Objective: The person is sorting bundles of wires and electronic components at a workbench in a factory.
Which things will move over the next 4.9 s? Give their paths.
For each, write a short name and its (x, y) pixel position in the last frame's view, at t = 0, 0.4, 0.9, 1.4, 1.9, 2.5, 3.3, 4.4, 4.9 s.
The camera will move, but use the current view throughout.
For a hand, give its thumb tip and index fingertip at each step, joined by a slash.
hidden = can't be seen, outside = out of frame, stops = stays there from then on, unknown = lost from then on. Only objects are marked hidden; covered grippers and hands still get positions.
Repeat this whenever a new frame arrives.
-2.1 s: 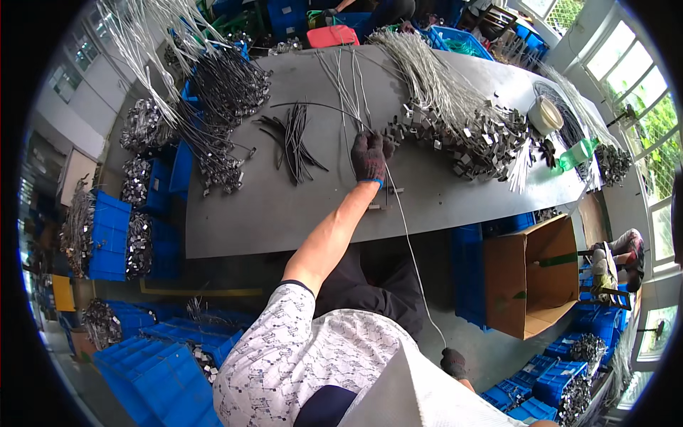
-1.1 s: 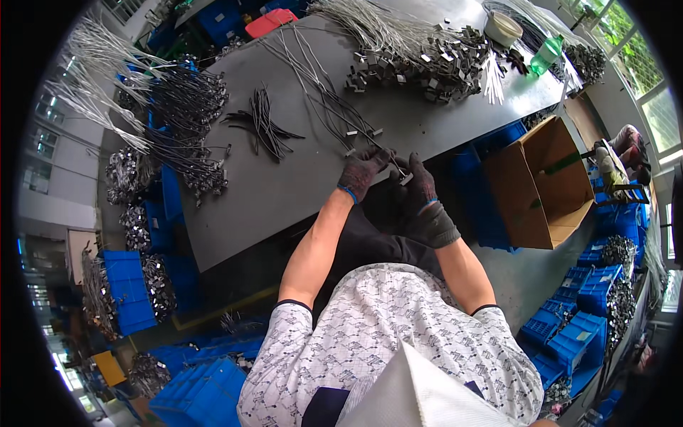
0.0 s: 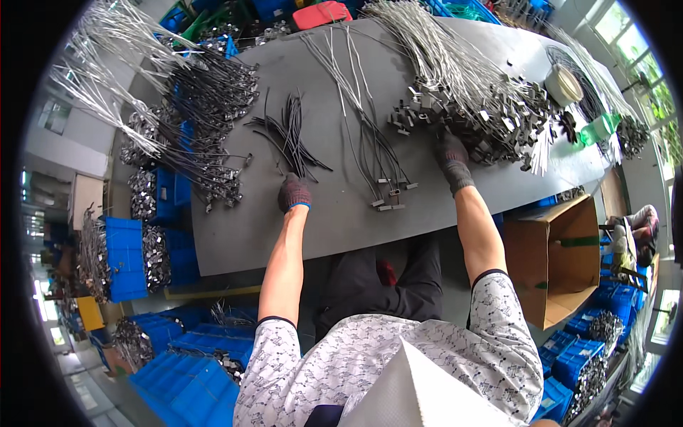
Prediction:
silver wire with metal clip: hidden (445, 152) (466, 224) (431, 236) (427, 235) (381, 156) hidden hidden hidden
thin black sleeve: hidden (283, 167) (333, 158) (360, 125) (378, 134) (398, 190) hidden hidden hidden
left hand: (303, 177)/(293, 179) (306, 187)/(305, 195) (370, 183)/(371, 183) (403, 147)/(408, 151) (407, 163)/(407, 163) (418, 217)/(420, 219) (351, 185)/(348, 184) (295, 172)/(288, 175) (293, 173)/(289, 171)
right hand: (433, 136)/(437, 130) (445, 246)/(445, 239) (457, 363)/(454, 360) (460, 346)/(457, 341) (459, 349)/(455, 344) (438, 249)/(438, 240) (464, 180)/(472, 167) (481, 191)/(480, 180) (466, 182)/(478, 173)

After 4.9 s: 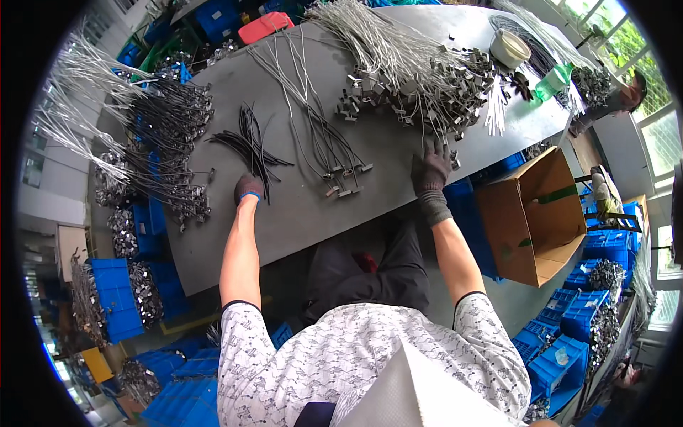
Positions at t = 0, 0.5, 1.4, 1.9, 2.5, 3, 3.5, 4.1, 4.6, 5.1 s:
silver wire with metal clip: hidden hidden (430, 143) (452, 225) (433, 234) (419, 233) (412, 245) (370, 119) (311, 111) hidden
thin black sleeve: hidden hidden (278, 185) (341, 156) (397, 172) (321, 106) (315, 118) (389, 159) (330, 140) hidden
silver wire with metal clip: hidden hidden (444, 129) (441, 155) (441, 155) (441, 155) (441, 155) (441, 155) (441, 155) (438, 147)
left hand: (256, 179)/(252, 179) (264, 186)/(260, 187) (290, 210)/(292, 209) (368, 186)/(371, 187) (437, 205)/(436, 206) (377, 141)/(380, 142) (365, 145)/(365, 144) (415, 211)/(413, 210) (362, 183)/(358, 186) (284, 157)/(276, 160)
right hand: (420, 153)/(431, 142) (443, 168)/(451, 161) (448, 202)/(446, 194) (453, 333)/(453, 330) (437, 374)/(436, 369) (452, 356)/(450, 349) (452, 357)/(451, 352) (430, 232)/(431, 221) (395, 190)/(397, 183) (435, 199)/(449, 189)

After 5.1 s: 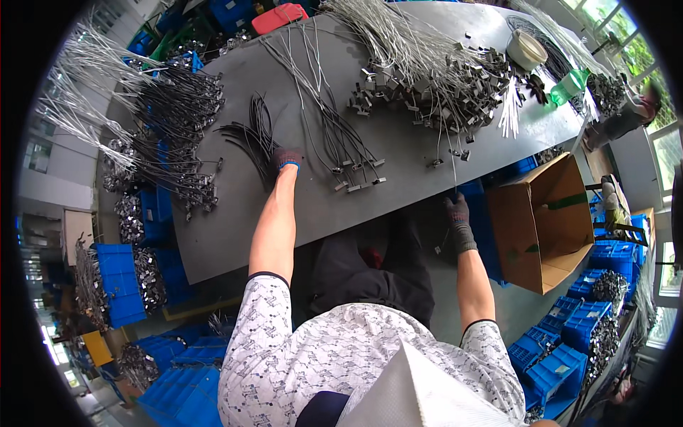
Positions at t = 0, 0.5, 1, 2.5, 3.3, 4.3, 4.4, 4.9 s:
silver wire with metal clip: (450, 149) (459, 206) (401, 182) (401, 149) (379, 195) hidden hidden hidden
thin black sleeve: hidden (278, 150) (357, 159) (398, 152) hidden hidden hidden hidden
silver wire with metal clip: hidden hidden hidden hidden hidden (437, 116) (439, 116) (418, 104)
left hand: (296, 152)/(288, 155) (303, 174)/(306, 175) (404, 183)/(404, 182) (419, 192)/(420, 194) (329, 126)/(333, 128) (316, 165)/(313, 171) (295, 169)/(289, 173) (284, 176)/(280, 177)
right hand: (445, 201)/(460, 193) (455, 288)/(455, 280) (433, 262)/(436, 246) (432, 245)/(436, 236) (435, 281)/(433, 288) (433, 165)/(446, 157) (434, 163)/(448, 155) (421, 167)/(424, 167)

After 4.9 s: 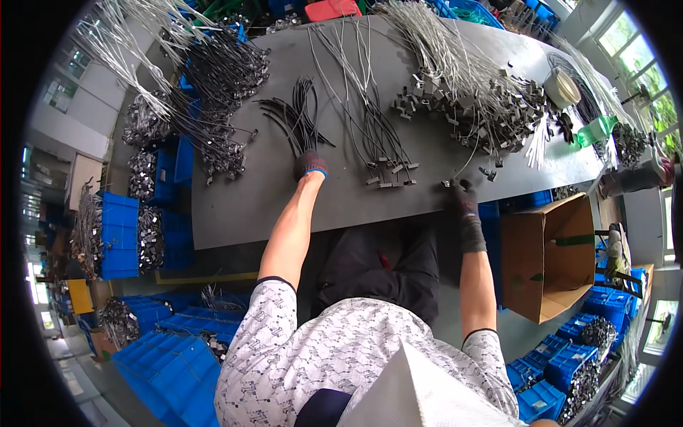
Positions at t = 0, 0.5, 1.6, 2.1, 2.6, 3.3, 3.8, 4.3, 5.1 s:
silver wire with metal clip: (476, 139) (486, 182) (470, 248) (455, 259) (446, 246) (431, 132) (406, 109) (417, 130) (402, 139)
thin black sleeve: hidden (337, 160) (444, 179) (438, 143) (431, 139) (444, 174) (416, 143) (430, 163) (415, 169)
left hand: (340, 168)/(336, 168) (345, 189)/(345, 190) (459, 221)/(458, 221) (464, 180)/(462, 183) (442, 162)/(441, 164) (455, 228)/(453, 230) (424, 180)/(421, 186) (430, 189)/(432, 195) (440, 200)/(439, 207)
right hand: (465, 196)/(466, 197) (470, 242)/(463, 239) (443, 364)/(441, 358) (435, 392)/(435, 387) (446, 384)/(445, 378) (462, 240)/(460, 234) (476, 197)/(474, 194) (441, 204)/(441, 202) (436, 225)/(434, 222)

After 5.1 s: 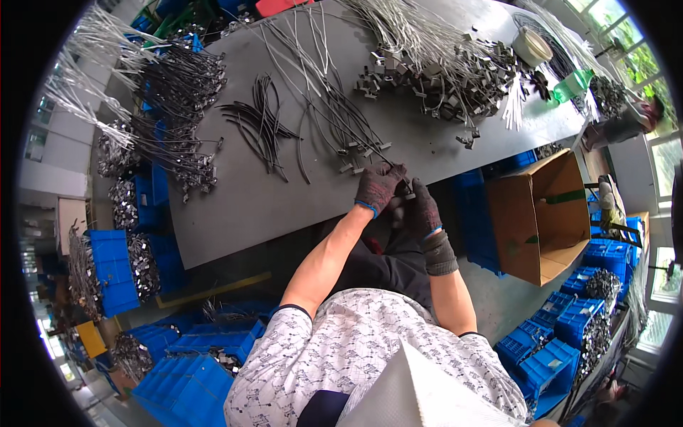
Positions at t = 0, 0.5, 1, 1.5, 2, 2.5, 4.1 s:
silver wire with metal clip: (341, 110) (339, 94) (365, 83) hidden hidden hidden hidden
thin black sleeve: (365, 139) (373, 139) (377, 122) hidden hidden hidden hidden
silver wire with metal clip: hidden hidden hidden hidden (456, 95) (460, 142) (430, 220)
thin black sleeve: (298, 147) (298, 147) (298, 147) (298, 147) (298, 141) (312, 158) (340, 78)
left hand: (401, 167)/(402, 175) (409, 184)/(403, 182) (398, 170)/(388, 174) (341, 140)/(337, 149) (308, 172)/(300, 177) (317, 191)/(319, 193) (408, 115)/(409, 118)
right hand: (403, 194)/(400, 191) (404, 204)/(407, 196) (389, 197)/(392, 182) (447, 172)/(447, 167) (451, 141)/(461, 146) (448, 205)/(443, 202) (448, 344)/(448, 341)

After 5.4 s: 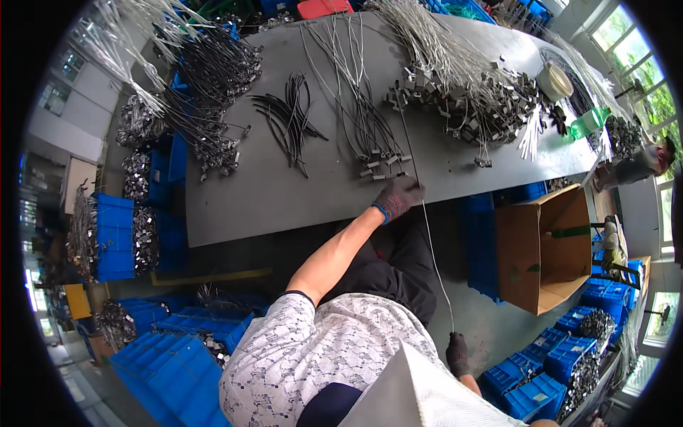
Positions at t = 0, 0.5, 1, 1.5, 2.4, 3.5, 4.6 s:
silver wire with metal clip: (425, 213) (381, 97) (380, 82) (369, 85) hidden hidden hidden
thin black sleeve: (408, 139) (408, 147) (379, 119) (367, 122) hidden hidden hidden
silver wire with metal clip: hidden hidden hidden (473, 120) (453, 231) (422, 203) (377, 81)
thin black sleeve: hidden hidden hidden (288, 141) (409, 158) (386, 115) (379, 122)
left hand: (422, 190)/(418, 187) (431, 212)/(429, 210) (366, 159)/(364, 157) (301, 170)/(293, 175) (435, 191)/(435, 191) (415, 148)/(412, 151) (301, 160)/(289, 163)
right hand: (453, 340)/(452, 337) (445, 210)/(439, 202) (450, 171)/(454, 164) (470, 163)/(479, 169) (433, 361)/(433, 360) (447, 314)/(448, 312) (477, 155)/(488, 154)

